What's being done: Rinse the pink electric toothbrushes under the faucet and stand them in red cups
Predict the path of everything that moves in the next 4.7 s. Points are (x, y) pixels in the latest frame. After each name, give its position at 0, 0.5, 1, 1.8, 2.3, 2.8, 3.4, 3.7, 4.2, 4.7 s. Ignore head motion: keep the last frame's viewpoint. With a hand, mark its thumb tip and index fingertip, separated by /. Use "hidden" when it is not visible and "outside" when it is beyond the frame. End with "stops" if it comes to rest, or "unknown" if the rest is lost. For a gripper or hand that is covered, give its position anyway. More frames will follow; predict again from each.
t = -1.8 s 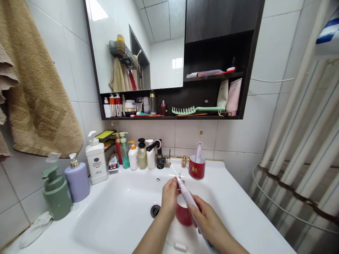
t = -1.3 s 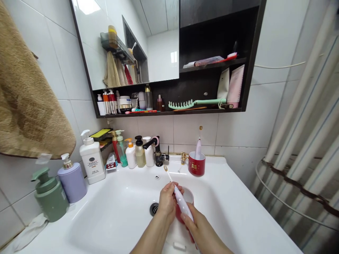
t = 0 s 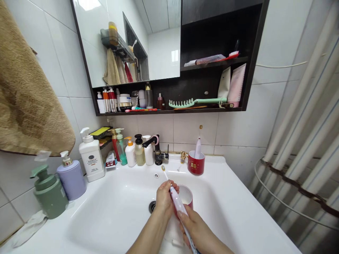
white toothbrush head: (165, 174) (165, 173) (158, 172) (173, 163) stops
white toothbrush head: (180, 167) (180, 167) (180, 167) (180, 167) (176, 167) (166, 173) (168, 172) (171, 171) stops
left hand: (171, 181)/(172, 182) (171, 180)/(172, 183) (164, 178)/(165, 179) (175, 167)/(175, 166) (176, 173)/(177, 175) (170, 176)/(170, 181) (175, 176)/(176, 182) (177, 179)/(178, 182) (179, 179)/(179, 182) (180, 180)/(180, 183)
right hand: (178, 209)/(176, 213) (177, 209)/(175, 213) (177, 218)/(174, 219) unknown

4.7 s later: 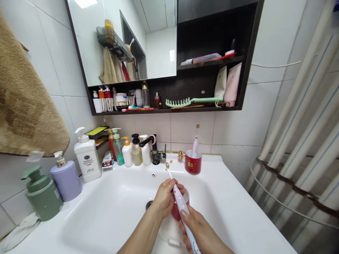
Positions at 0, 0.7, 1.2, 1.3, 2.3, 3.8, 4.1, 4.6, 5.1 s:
red cup with gold handle: (181, 204) (182, 210) (193, 211) (203, 205) (212, 169) stops
red cup with gold handle: (193, 162) (193, 162) (193, 162) (193, 162) (193, 162) (190, 159) (189, 166) (179, 207) (181, 210)
pink electric toothbrush with cartoon print: (183, 211) (181, 178) (190, 185) (200, 179) (212, 151) stops
pink and blue electric toothbrush: (195, 148) (195, 148) (195, 148) (195, 148) (195, 148) (194, 146) (194, 152) (180, 187) (173, 185)
white toothbrush head: (169, 171) (185, 145) (189, 156) (200, 149) (213, 132) stops
white toothbrush head: (197, 131) (197, 131) (197, 131) (197, 131) (197, 131) (197, 129) (199, 133) (182, 159) (169, 160)
left hand: (177, 179)/(176, 183) (177, 203)/(179, 198) (186, 209)/(193, 205) (197, 203)/(202, 200) (202, 166)/(208, 163) (174, 187)/(175, 199) (170, 187)/(171, 195) (168, 194)/(170, 191) (171, 200)/(172, 189)
right hand: (180, 206)/(180, 215) (179, 170)/(179, 172) (186, 181)/(185, 186) (197, 176)/(196, 181) (211, 151)/(211, 150) (186, 162)/(188, 161) (188, 166)/(188, 167) (184, 209)/(181, 213) (173, 186)/(174, 185)

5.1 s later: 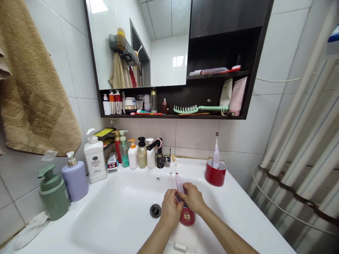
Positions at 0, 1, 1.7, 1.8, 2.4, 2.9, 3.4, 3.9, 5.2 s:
red cup with gold handle: (187, 214) (186, 202) stops
pink and blue electric toothbrush: (180, 189) (184, 212) (182, 215) (182, 216) (183, 213) (188, 207) (185, 208) (182, 214) (187, 214)
white toothbrush head: (172, 169) (172, 169) (172, 169) (172, 169) (172, 169) (175, 167) (167, 173) (163, 174) (168, 175)
white toothbrush head: (175, 164) (166, 176) (164, 176) (164, 177) (170, 179) (179, 169) stops
left hand: (179, 204)/(179, 193) (173, 185)/(174, 186) (170, 184)/(172, 187) (170, 184)/(172, 187) (172, 177)/(173, 180) (178, 170)/(176, 170) (168, 178)/(167, 178) (170, 179)/(169, 182) (177, 181)/(178, 186)
right hand: (181, 190)/(180, 189) (183, 215)/(179, 211) (181, 215)/(178, 218) (182, 214)/(179, 220) (185, 215)/(180, 216) (194, 207)/(184, 205) (190, 211)/(183, 207) (186, 215)/(179, 218) (187, 211)/(183, 217)

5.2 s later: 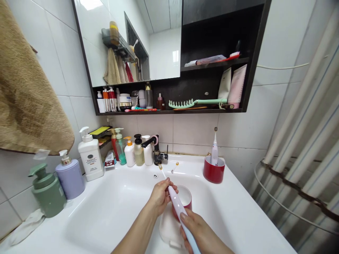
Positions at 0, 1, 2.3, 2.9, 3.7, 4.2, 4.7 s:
red cup with gold handle: (183, 200) (183, 200) (183, 211) (193, 168) (193, 165) (195, 169) (192, 166)
pink and blue electric toothbrush: (181, 212) (180, 209) (179, 186) (193, 151) (196, 151) (194, 153) (193, 151)
white toothbrush head: (163, 172) (163, 171) (176, 155) (194, 131) (200, 134) (194, 134) (191, 133)
left hand: (170, 178)/(172, 184) (170, 176)/(173, 183) (176, 210)/(181, 206) (190, 169)/(194, 168) (187, 163)/(190, 165) (196, 166)/(192, 158) (182, 159)/(190, 155)
right hand: (179, 210)/(175, 216) (179, 207)/(176, 213) (177, 181)/(175, 180) (196, 163)/(199, 158) (194, 145)/(195, 143) (191, 144)/(191, 143) unknown

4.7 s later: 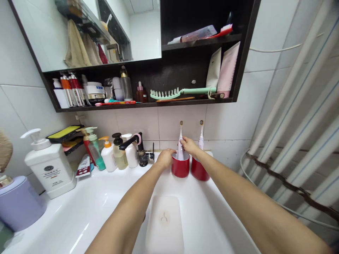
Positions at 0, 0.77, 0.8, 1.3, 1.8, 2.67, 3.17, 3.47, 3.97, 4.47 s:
red cup with gold handle: (200, 169) (200, 169) (200, 169) (201, 167) (220, 193) (220, 193) (205, 172) (196, 205) (173, 229) (173, 212)
pink electric toothbrush with cartoon print: (201, 145) (201, 145) (201, 145) (201, 147) (208, 150) (208, 150) (207, 151) (208, 181) (170, 201) (164, 210)
white toothbrush head: (202, 128) (202, 128) (202, 128) (203, 126) (206, 126) (206, 126) (210, 128) (219, 149) (170, 166) (140, 156)
left hand: (170, 159)/(178, 153) (176, 159)/(181, 155) (176, 159)/(180, 155) (176, 168)/(182, 157) (192, 160)/(175, 134) (158, 183)/(177, 212) (154, 200)/(154, 210) (156, 224)/(152, 224) (170, 194)/(169, 182) (160, 183)/(155, 180)

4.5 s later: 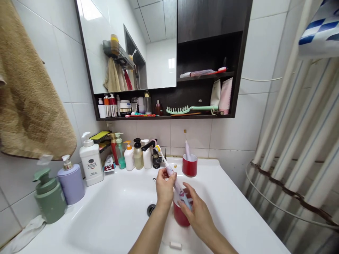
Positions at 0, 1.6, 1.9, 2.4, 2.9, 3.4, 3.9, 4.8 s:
pink electric toothbrush with cartoon print: (179, 190) (176, 207) (178, 203) (179, 201) (180, 199) (176, 205) (175, 204) (177, 200)
white toothbrush head: (161, 154) (157, 173) (160, 175) (175, 167) (174, 171) stops
white toothbrush head: (175, 167) (175, 167) (175, 167) (172, 167) (170, 166) (157, 176) (155, 172) (160, 170)
left hand: (175, 174)/(171, 172) (160, 177)/(161, 178) (163, 179)/(164, 180) (176, 167)/(175, 168) (166, 172)/(168, 172) (163, 177)/(162, 179) (162, 174)/(159, 178) (167, 175)/(166, 179)
right hand: (182, 201)/(182, 184) (178, 214)/(175, 219) (177, 212)/(173, 213) unknown

